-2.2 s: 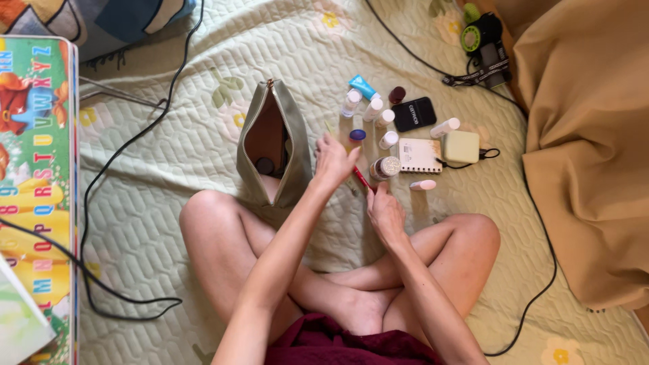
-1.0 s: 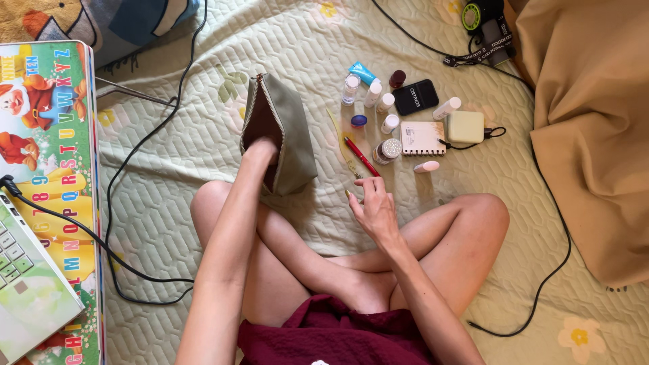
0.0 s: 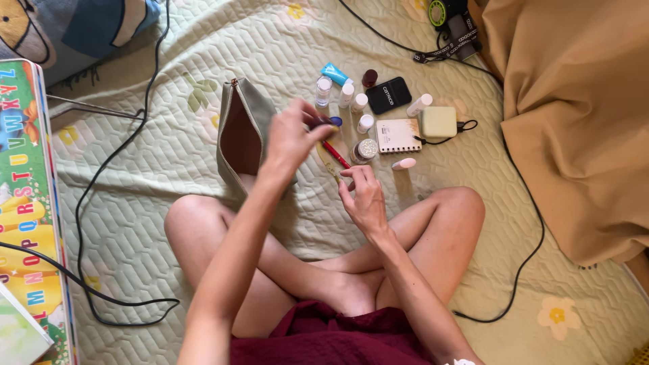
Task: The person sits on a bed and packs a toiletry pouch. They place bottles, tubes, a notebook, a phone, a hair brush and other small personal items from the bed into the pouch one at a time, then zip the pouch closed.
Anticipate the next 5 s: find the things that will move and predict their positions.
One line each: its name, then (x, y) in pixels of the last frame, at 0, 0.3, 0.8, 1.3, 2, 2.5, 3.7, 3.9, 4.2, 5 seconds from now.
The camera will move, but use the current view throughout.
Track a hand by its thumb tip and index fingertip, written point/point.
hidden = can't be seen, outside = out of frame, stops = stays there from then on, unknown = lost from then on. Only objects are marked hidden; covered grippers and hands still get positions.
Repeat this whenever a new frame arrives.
olive green zippered pouch: (248, 139) (248, 139) (248, 139) (257, 149) (255, 141) (265, 138) (253, 119) (255, 119) (262, 118) (254, 126)
small jar with dark brown lid: (316, 121) (337, 139) stops
mint green hair brush: hidden hidden hidden hidden hidden hidden (278, 83) (261, 103) stops
long black hair clip: hidden hidden hidden hidden hidden hidden (248, 122) (248, 122) (264, 117) (313, 101)
left hand: (332, 129)/(315, 117) (338, 133)/(329, 133) (237, 110)/(232, 104) (258, 177)/(258, 173) (268, 160)/(268, 154) (251, 144)/(246, 141) (221, 117)/(218, 106) (223, 117)/(216, 104) (231, 120)/(223, 102) (231, 119)/(200, 107)
right hand: (342, 184)/(344, 174) (353, 180)/(356, 170) (352, 181)/(353, 170) (341, 186)/(342, 175) (272, 150)/(266, 141) (278, 151)/(280, 143) (304, 92)/(304, 88) (283, 52)/(290, 52) (261, 114)/(268, 118) (327, 135)/(331, 125)

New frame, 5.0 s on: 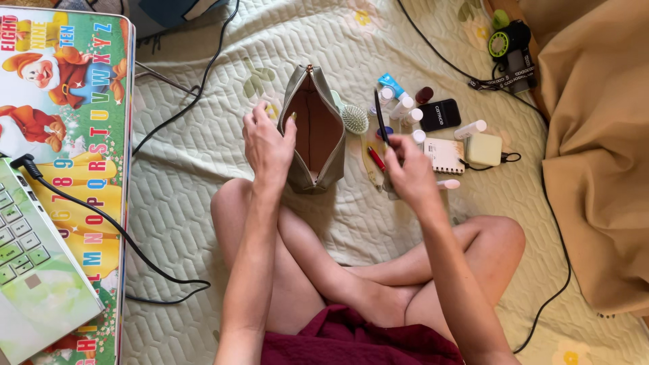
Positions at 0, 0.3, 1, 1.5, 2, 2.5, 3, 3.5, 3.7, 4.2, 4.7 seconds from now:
olive green zippered pouch: (312, 130) (306, 126) (330, 149) (370, 181) (339, 181) (350, 183) (359, 168) (379, 140) (399, 144) (347, 183) (308, 146)
long black hair clip: (380, 117) (349, 164) hidden hidden hidden hidden hidden (347, 184) stops
left hand: (290, 119)/(263, 102) (316, 156)/(261, 132) (316, 151)/(310, 141) (322, 165)/(330, 94) (328, 141)/(324, 119) (348, 148)/(345, 132) (355, 143)/(343, 129) (320, 147)/(303, 139) (343, 201)/(322, 169) (372, 153)/(338, 148) (316, 100)/(315, 121)
right hand: (384, 150)/(387, 141) (355, 182)/(363, 166) (358, 171)/(354, 166) (414, 184)/(405, 175) (382, 190)/(377, 171) (343, 150)/(355, 136) (409, 140)/(416, 144) (506, 75)/(505, 81) (527, 58)/(520, 66) (357, 87)/(372, 83) (337, 123)/(342, 118)

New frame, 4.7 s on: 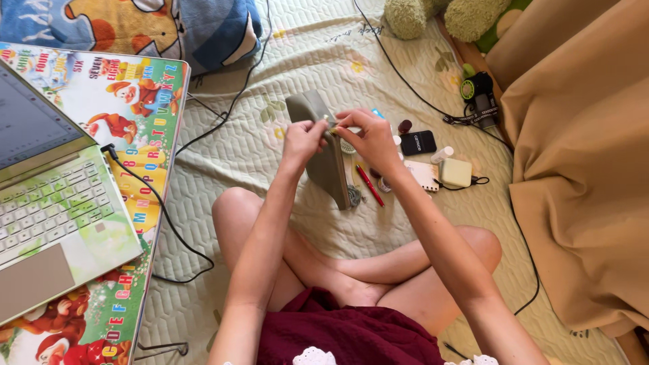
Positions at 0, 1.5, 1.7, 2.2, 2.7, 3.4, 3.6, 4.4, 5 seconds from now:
olive green zippered pouch: (319, 149) (322, 171) (323, 168) (328, 164) (322, 160) (325, 159) (324, 159) (335, 161) (330, 156)
red pen: (369, 185) (369, 185) (369, 185) (369, 185) (369, 185) (369, 185) (369, 185) (394, 166) hidden
clear jar with silver patterned lid: (385, 184) (385, 184) (385, 184) (385, 184) (393, 183) (336, 170) (332, 176) hidden hidden
left hand: (326, 119)/(326, 135) (326, 156)/(319, 165) (325, 156)/(319, 170) (299, 159)/(293, 171) (308, 158)/(299, 169) (315, 161)/(306, 170) (310, 157)/(301, 168) (389, 175)/(381, 174) (340, 162)/(325, 166)
right hand: (338, 129)/(342, 125) (329, 186)/(338, 170) (335, 180)/(334, 175) (362, 167)/(366, 165) (391, 160)/(402, 156) (332, 177)/(341, 157) (344, 168)/(353, 156) (390, 193)/(392, 193) (359, 209)/(360, 196)

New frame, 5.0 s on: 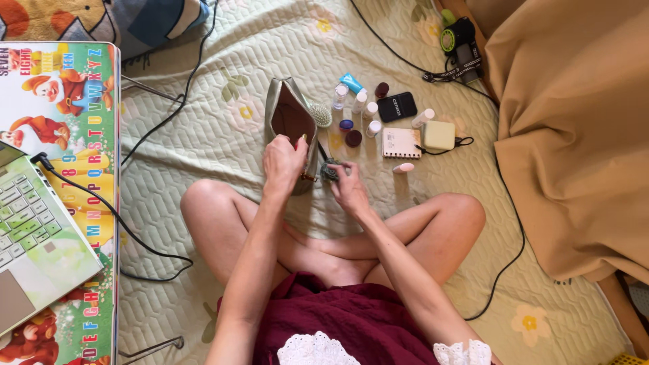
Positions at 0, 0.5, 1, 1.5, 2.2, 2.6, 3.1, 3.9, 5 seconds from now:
olive green zippered pouch: (291, 132) (287, 125) (303, 123) (280, 138) (283, 137) (284, 126) (280, 126) (274, 125) (274, 125)
small jar with dark brown lid: (353, 138) (353, 138) (353, 138) (353, 138) (353, 138) (353, 138) (353, 138) (353, 138) (332, 114)
long black hair clip: (323, 153) (326, 152) (327, 114) (275, 140) (254, 124) (254, 124) hidden hidden hidden
gray-green fabric flower hair accessory: (331, 171) (337, 174) (337, 151) (298, 159) hidden hidden hidden hidden hidden
long pale green hair clip: hidden hidden hidden hidden hidden (332, 155) (336, 153) (270, 131) hidden
left hand: (303, 138)/(288, 142) (307, 136)/(293, 128) (329, 134)/(325, 130) (273, 129)/(261, 132) (253, 135)/(241, 131) (259, 134)/(249, 134) (299, 123)/(293, 120) (283, 142)/(279, 161) (300, 111)/(297, 112)
right hand: (332, 184)/(332, 169) (338, 181)/(345, 176) (336, 165)/(344, 162) (311, 168)/(318, 162) (321, 128)/(316, 106) (337, 128)/(342, 123) (343, 168)/(350, 168) (360, 152)/(359, 157) (326, 127)/(342, 109)

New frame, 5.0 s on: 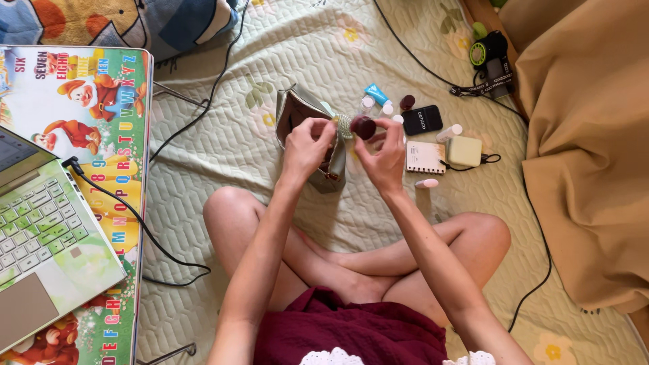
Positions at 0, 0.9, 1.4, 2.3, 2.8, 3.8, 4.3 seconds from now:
small pink tube: (426, 184) (419, 181) (367, 148) hidden hidden hidden hidden
small white-capped bottle: (397, 145) (397, 145) (393, 142) (388, 137) (308, 126) hidden hidden
small blue-capped bottle: (366, 138) (366, 138) (366, 138) (366, 138) (366, 138) (327, 115) (325, 123)
left hand: (332, 123)/(328, 124) (312, 137)/(305, 126) (372, 154)/(370, 133) (321, 134)/(314, 118) (318, 136)/(311, 117) (326, 119)/(332, 97) (328, 126)/(323, 112)
right hand: (357, 139)/(374, 123) (416, 180)/(426, 168) (369, 149)/(375, 140) (384, 140)/(399, 130) (358, 113)/(360, 112) (327, 118)/(332, 105) (410, 128)/(415, 125)

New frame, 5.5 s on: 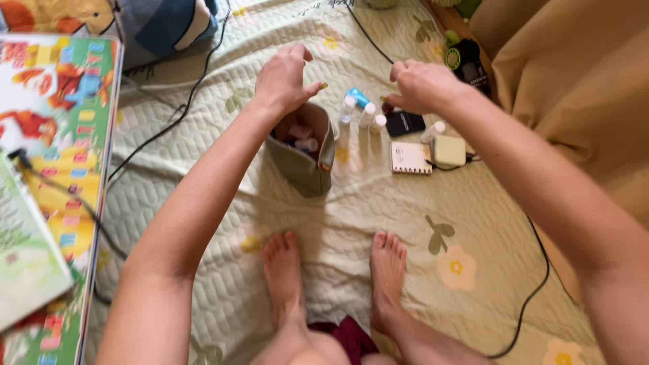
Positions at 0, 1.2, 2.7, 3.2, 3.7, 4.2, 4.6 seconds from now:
mint green hair brush: (329, 118) (329, 118) (329, 118) (329, 118) (329, 118) (327, 110) (345, 106)
slim pale tube with white cap: (377, 125) (377, 125) (337, 103) (326, 110) (320, 127) hidden hidden
left hand: (321, 83)/(305, 55) (332, 85)/(327, 75) (321, 105)/(319, 66) (323, 113)/(317, 96) (319, 121)/(321, 120) (304, 124)/(304, 129) (305, 116)/(303, 120)
right hand: (387, 101)/(397, 77) (352, 109)/(365, 86) (344, 102)/(342, 101) (349, 98)/(336, 115) (334, 135)/(323, 112) (341, 134)/(336, 112) (344, 115)/(354, 105)

